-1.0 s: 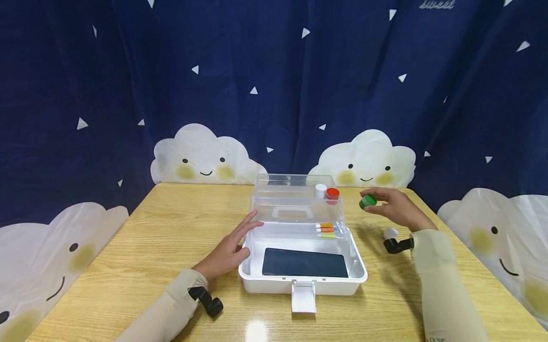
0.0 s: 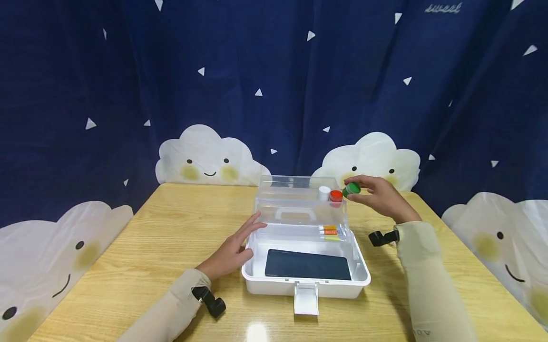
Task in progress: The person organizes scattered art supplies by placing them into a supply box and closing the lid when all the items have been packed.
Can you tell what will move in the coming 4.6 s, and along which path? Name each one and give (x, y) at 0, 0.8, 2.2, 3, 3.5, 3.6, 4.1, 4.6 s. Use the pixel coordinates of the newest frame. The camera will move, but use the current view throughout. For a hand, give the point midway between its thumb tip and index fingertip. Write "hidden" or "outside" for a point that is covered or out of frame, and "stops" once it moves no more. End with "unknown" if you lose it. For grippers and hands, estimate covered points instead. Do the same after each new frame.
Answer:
small paint jar with green cap: (352, 190) (336, 186) (314, 192) stops
right hand: (348, 190) (334, 186) (311, 194) stops

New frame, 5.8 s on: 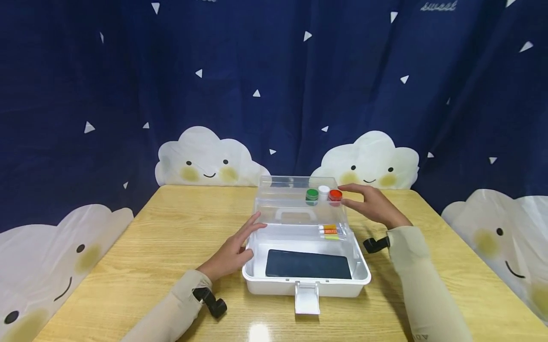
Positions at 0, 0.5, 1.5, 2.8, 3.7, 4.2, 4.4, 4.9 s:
right hand: (342, 194) (360, 191) (380, 198) (392, 223) (394, 232) (395, 233) (395, 233) (392, 230)

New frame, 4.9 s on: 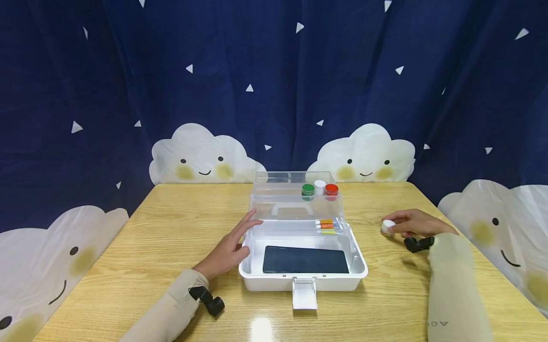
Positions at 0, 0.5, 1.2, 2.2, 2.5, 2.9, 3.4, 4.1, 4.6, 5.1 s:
small paint jar with white cap: (388, 226) (386, 222) (380, 209) (366, 196) (362, 194) (356, 194) (344, 197) (330, 201) (321, 202) (311, 201)
right hand: (388, 224) (386, 221) (380, 207) (365, 195) (360, 194) (353, 195) (342, 198) (328, 203) (319, 203) (309, 203)

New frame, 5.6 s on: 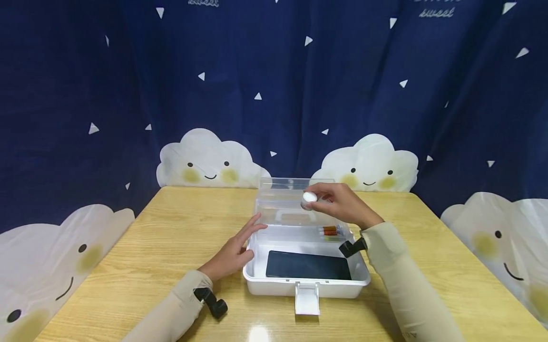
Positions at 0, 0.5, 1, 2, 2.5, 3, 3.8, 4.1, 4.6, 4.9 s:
small paint jar with white cap: (309, 199) (302, 193) (299, 189) (296, 190) (295, 191) stops
right hand: (307, 201) (300, 195) (297, 190) (294, 191) (293, 193) (294, 194) (297, 194) (301, 192) (312, 189) (319, 188)

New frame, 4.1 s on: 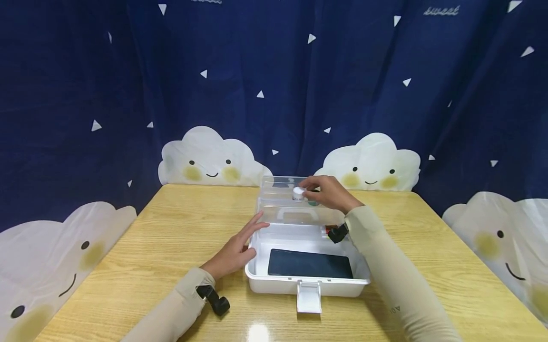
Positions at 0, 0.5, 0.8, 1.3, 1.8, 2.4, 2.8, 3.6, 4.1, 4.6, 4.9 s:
right hand: (304, 191) (314, 188) (322, 187) (334, 186) (342, 189) (350, 192) (350, 194) (351, 198) stops

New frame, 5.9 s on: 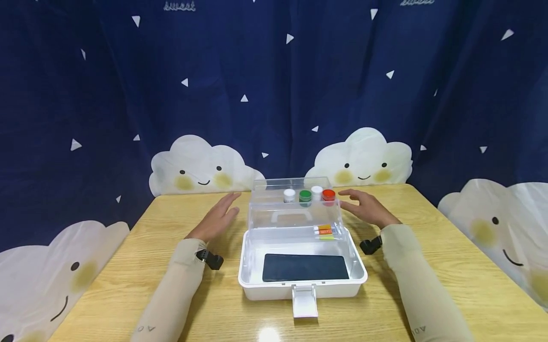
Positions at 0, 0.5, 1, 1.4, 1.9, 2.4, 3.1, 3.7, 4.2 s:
left hand: (241, 200) (245, 203) (253, 206) (254, 211) (255, 212) (256, 212) (258, 211) (257, 210) (255, 207)
right hand: (340, 197) (339, 200) (337, 204) (337, 208) (336, 211) (336, 211) (337, 210) (337, 209) (340, 206)

